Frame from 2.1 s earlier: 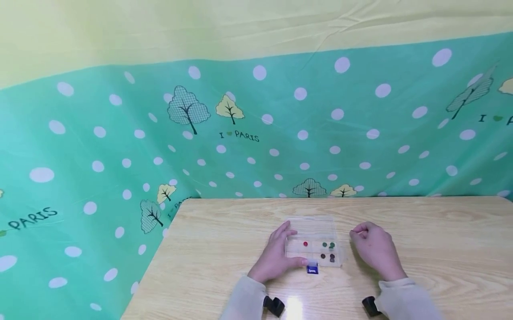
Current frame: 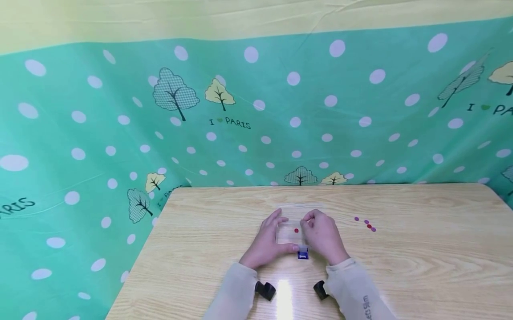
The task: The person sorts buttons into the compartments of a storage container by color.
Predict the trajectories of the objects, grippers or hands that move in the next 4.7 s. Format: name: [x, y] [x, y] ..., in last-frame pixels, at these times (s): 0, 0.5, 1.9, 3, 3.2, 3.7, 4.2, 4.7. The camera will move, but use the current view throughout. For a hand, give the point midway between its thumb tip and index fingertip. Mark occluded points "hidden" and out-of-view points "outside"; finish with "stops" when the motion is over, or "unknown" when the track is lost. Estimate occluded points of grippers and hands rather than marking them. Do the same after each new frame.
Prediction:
small pinkish-red button: [303, 221] [293, 224] hidden hidden hidden [295, 237] stops
right hand: [301, 224] [291, 227] [288, 232] [294, 225] [297, 223] [307, 221] [323, 219] [334, 218]

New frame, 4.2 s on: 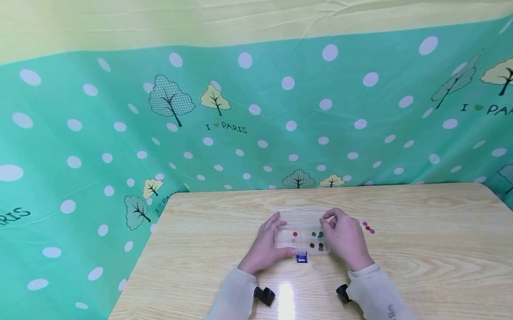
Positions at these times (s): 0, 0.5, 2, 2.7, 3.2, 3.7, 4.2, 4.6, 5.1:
right hand: [321, 221] [332, 220] [358, 222] [366, 228] stops

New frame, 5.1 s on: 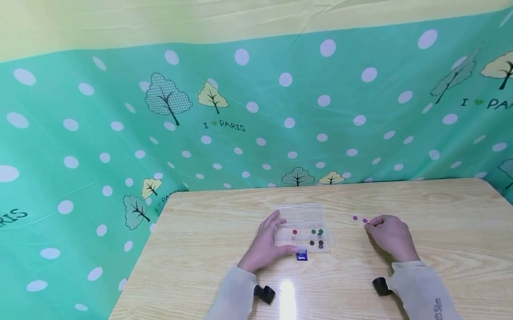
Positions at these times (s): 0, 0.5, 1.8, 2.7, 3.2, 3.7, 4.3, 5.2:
small red button: [367, 224] [367, 224] [355, 221] [337, 219] [329, 221] [322, 223] [313, 223] [300, 226]
right hand: [369, 228] [368, 229] [356, 225] [337, 222] [328, 226] [320, 228] [310, 228] [297, 230]

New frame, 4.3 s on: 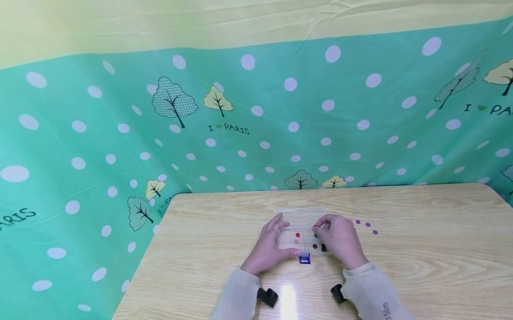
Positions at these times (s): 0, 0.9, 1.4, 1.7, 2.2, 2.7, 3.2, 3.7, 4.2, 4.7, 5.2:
small red button: [316, 226] [303, 228] [296, 230] [294, 231] [291, 231] [290, 230] [290, 231] [290, 234] stops
right hand: [313, 231] [301, 233] [294, 236] [291, 235] [289, 236] [288, 235] [287, 234] [288, 234] [296, 231] [307, 228] [321, 227]

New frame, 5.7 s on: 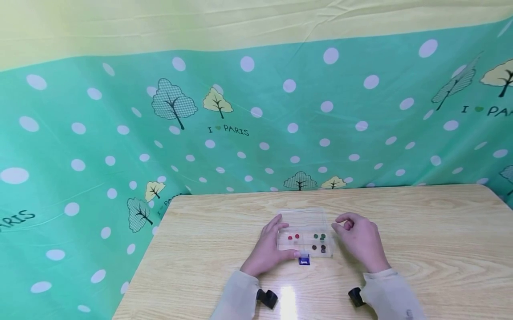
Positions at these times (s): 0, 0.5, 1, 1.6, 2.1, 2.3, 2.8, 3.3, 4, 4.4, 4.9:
right hand: [334, 225] [348, 227] [358, 229] [366, 232] [373, 233] stops

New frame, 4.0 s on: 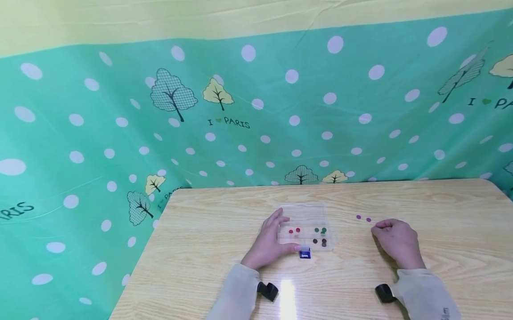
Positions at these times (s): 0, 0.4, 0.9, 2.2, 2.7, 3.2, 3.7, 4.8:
small purple button: [374, 228] [372, 227] [371, 225] [362, 222] [351, 221] [339, 222] [326, 227] [306, 233]
right hand: [376, 230] [375, 230] [375, 229] [365, 225] [353, 223] [341, 225] [325, 229] [305, 235]

